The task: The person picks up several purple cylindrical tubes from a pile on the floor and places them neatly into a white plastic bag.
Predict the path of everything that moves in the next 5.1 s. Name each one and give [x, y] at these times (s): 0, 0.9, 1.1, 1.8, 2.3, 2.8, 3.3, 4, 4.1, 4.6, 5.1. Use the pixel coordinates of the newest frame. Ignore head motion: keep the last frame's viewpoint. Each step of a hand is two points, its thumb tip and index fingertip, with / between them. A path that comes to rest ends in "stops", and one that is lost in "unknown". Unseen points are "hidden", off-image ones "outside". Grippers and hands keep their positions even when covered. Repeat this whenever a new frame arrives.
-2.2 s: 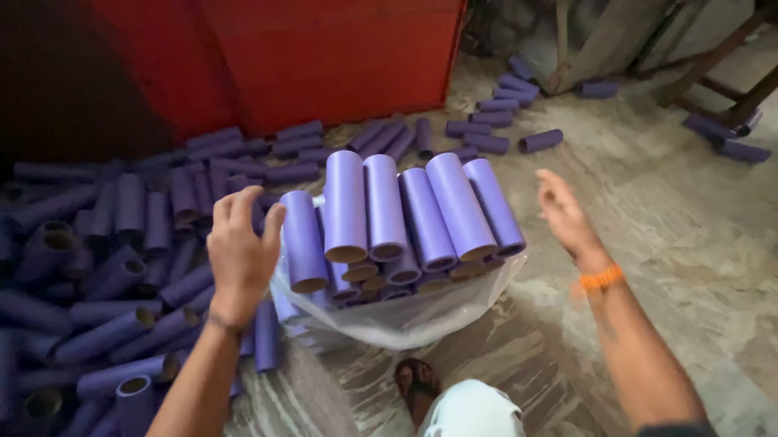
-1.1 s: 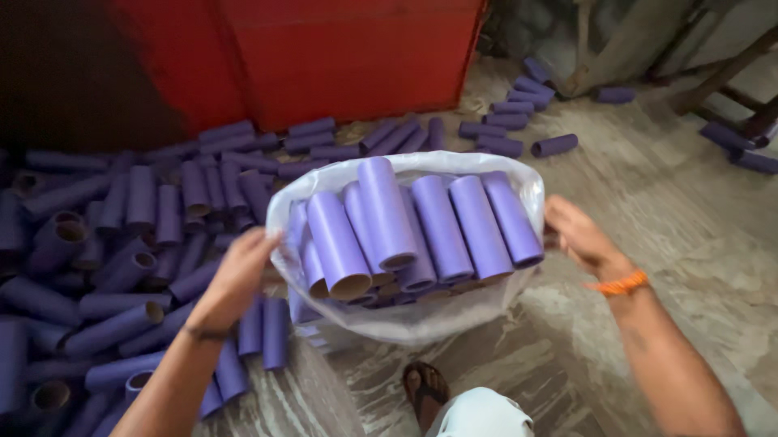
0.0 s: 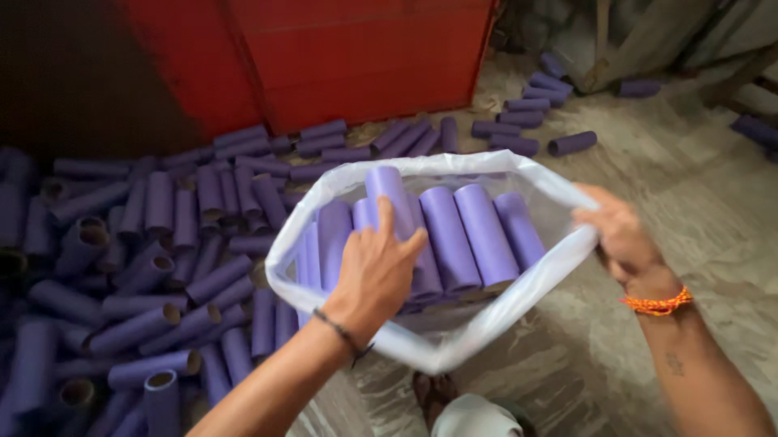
white plastic bag: [428, 261] [445, 259] [416, 271] stops
bunch of purple tubes: hidden [251, 403] [251, 403] [284, 328] [263, 322] [142, 369] [174, 361] [287, 379] [293, 368] [294, 369] [296, 314]
left hand: [406, 264]/[424, 227] outside outside outside outside outside outside outside outside outside outside
right hand: [580, 208]/[567, 190] outside/[427, 419] outside [304, 355]/[292, 328] [280, 342]/[274, 323] [162, 351]/[155, 365] [190, 362]/[183, 345] [300, 385]/[289, 387] [304, 377]/[293, 380] [303, 380]/[290, 382] [308, 334]/[304, 324]

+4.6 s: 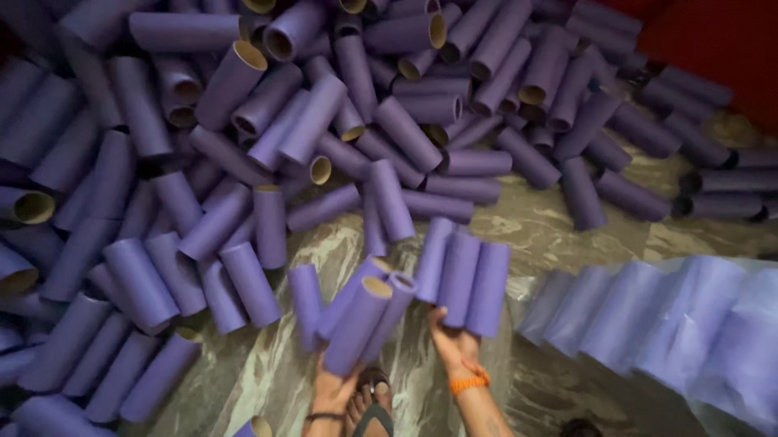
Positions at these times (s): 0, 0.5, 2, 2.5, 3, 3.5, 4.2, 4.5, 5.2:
white plastic bag: [669, 340] [669, 340] [669, 340] [669, 340] [669, 340] [669, 340] [663, 312] [677, 269] [727, 341]
bunch of purple tubes: [362, 318] [271, 337] [355, 332] outside outside outside stops
bunch of purple tubes: [462, 277] [504, 238] [483, 368] outside outside outside stops
left hand: [357, 355]/[339, 332] [252, 378]/[225, 368] [368, 348]/[379, 328] outside outside outside outside outside outside
right hand: [478, 306]/[463, 292] [524, 280]/[521, 265] [493, 397]/[479, 390] outside outside outside outside outside outside

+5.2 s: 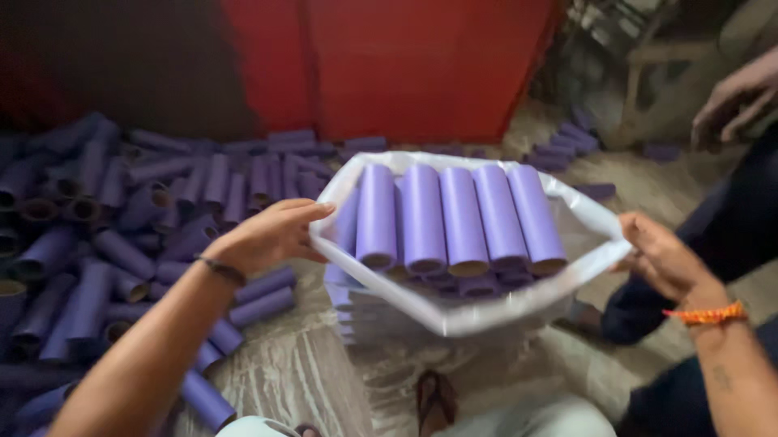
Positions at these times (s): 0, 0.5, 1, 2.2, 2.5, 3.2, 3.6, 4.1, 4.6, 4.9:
white plastic bag: [462, 261] [457, 269] [443, 261] [454, 244] [457, 250] [296, 295] stops
bunch of purple tubes: hidden hidden hidden hidden hidden [256, 315] [256, 315] [243, 314] [275, 374] [248, 393]
left hand: [324, 213]/[337, 223] [337, 197]/[333, 203] [304, 176]/[313, 169] [556, 264]/[561, 239] [539, 238]/[540, 229] [329, 355]/[315, 327] outside outside outside outside
right hand: [625, 224]/[606, 225] [601, 207]/[612, 192] [354, 219]/[353, 186] [663, 217]/[669, 199] [660, 215]/[665, 199] [435, 397]/[425, 368] [310, 330]/[302, 303] [282, 314]/[268, 292] [289, 352]/[286, 360] [268, 377]/[263, 378]

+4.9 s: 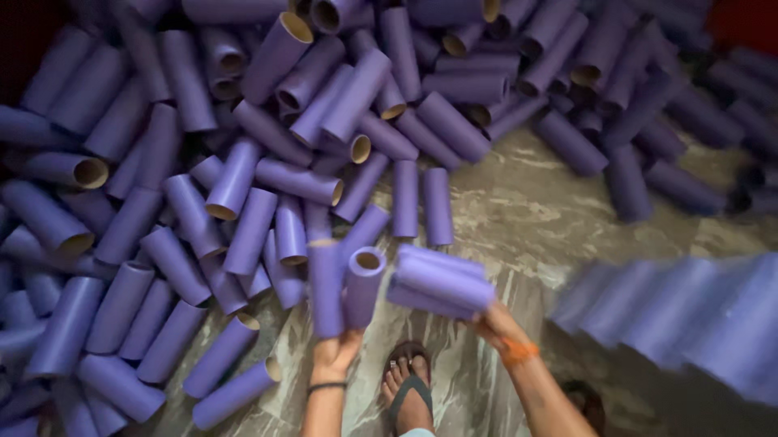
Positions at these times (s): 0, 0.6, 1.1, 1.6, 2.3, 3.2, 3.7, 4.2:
bunch of purple tubes: [343, 286] [355, 250] [283, 306] [266, 305] [266, 272] [349, 327] hidden outside
bunch of purple tubes: [440, 283] [483, 168] [463, 140] [434, 220] [416, 281] [497, 353] hidden outside
left hand: [333, 304]/[339, 293] [332, 273]/[326, 263] [291, 345]/[282, 338] [256, 346]/[254, 336] [272, 302]/[265, 295] [321, 318]/[323, 291] outside outside
right hand: [460, 278]/[450, 270] [507, 189]/[494, 182] [464, 181]/[478, 159] [467, 232]/[460, 214] [446, 286]/[435, 279] [522, 372]/[514, 361] unknown

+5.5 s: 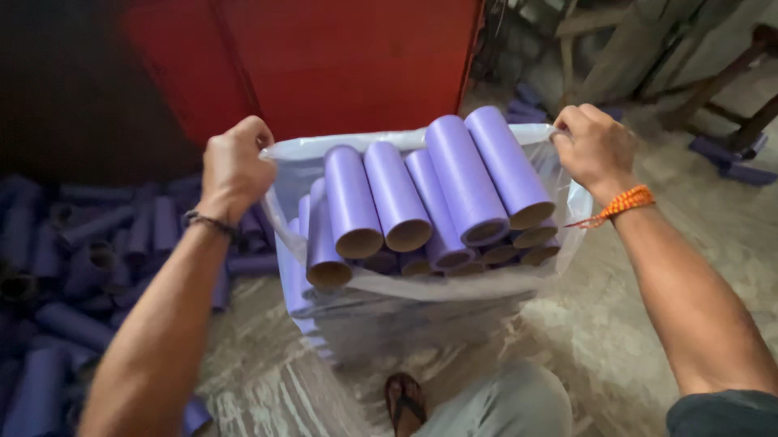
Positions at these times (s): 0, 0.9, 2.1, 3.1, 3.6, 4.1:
white plastic bag: [419, 243] [416, 236] [412, 235] [433, 226] [426, 235] [383, 257]
left hand: [269, 162]/[266, 151] [229, 197]/[222, 190] [574, 201]/[567, 176] [254, 170]/[247, 164] [237, 167]/[245, 149] [191, 184]/[189, 155]
right hand: [555, 144]/[561, 138] [584, 150]/[589, 129] [604, 143]/[609, 104] [504, 159]/[507, 114] [323, 253]/[312, 224] [262, 291]/[235, 259]

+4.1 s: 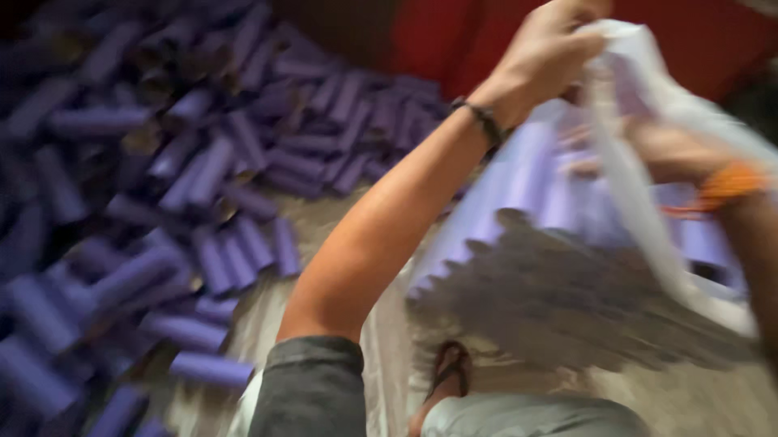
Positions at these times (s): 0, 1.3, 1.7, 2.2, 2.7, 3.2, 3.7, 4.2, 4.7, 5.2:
white plastic bag: [583, 225] [400, 257] stops
bunch of purple tubes: [212, 369] outside outside outside outside outside [184, 400] [199, 395] [124, 399] [213, 321]
bunch of purple tubes: hidden [349, 260] [235, 351] [306, 349] [250, 311] [230, 274] [241, 301] [234, 294] [266, 290] [335, 275]
left hand: [606, 34]/[614, 11] outside outside outside outside outside [181, 436]/[159, 435] outside outside/[80, 435] [199, 358]/[199, 331]
right hand: [541, 164]/[536, 125] [366, 276]/[364, 264] [271, 360]/[267, 357] [312, 334]/[311, 334] [247, 313]/[242, 302] [250, 268]/[238, 268] [265, 308]/[260, 304] [258, 298]/[258, 291] [292, 291]/[284, 283] [376, 290]/[365, 281]

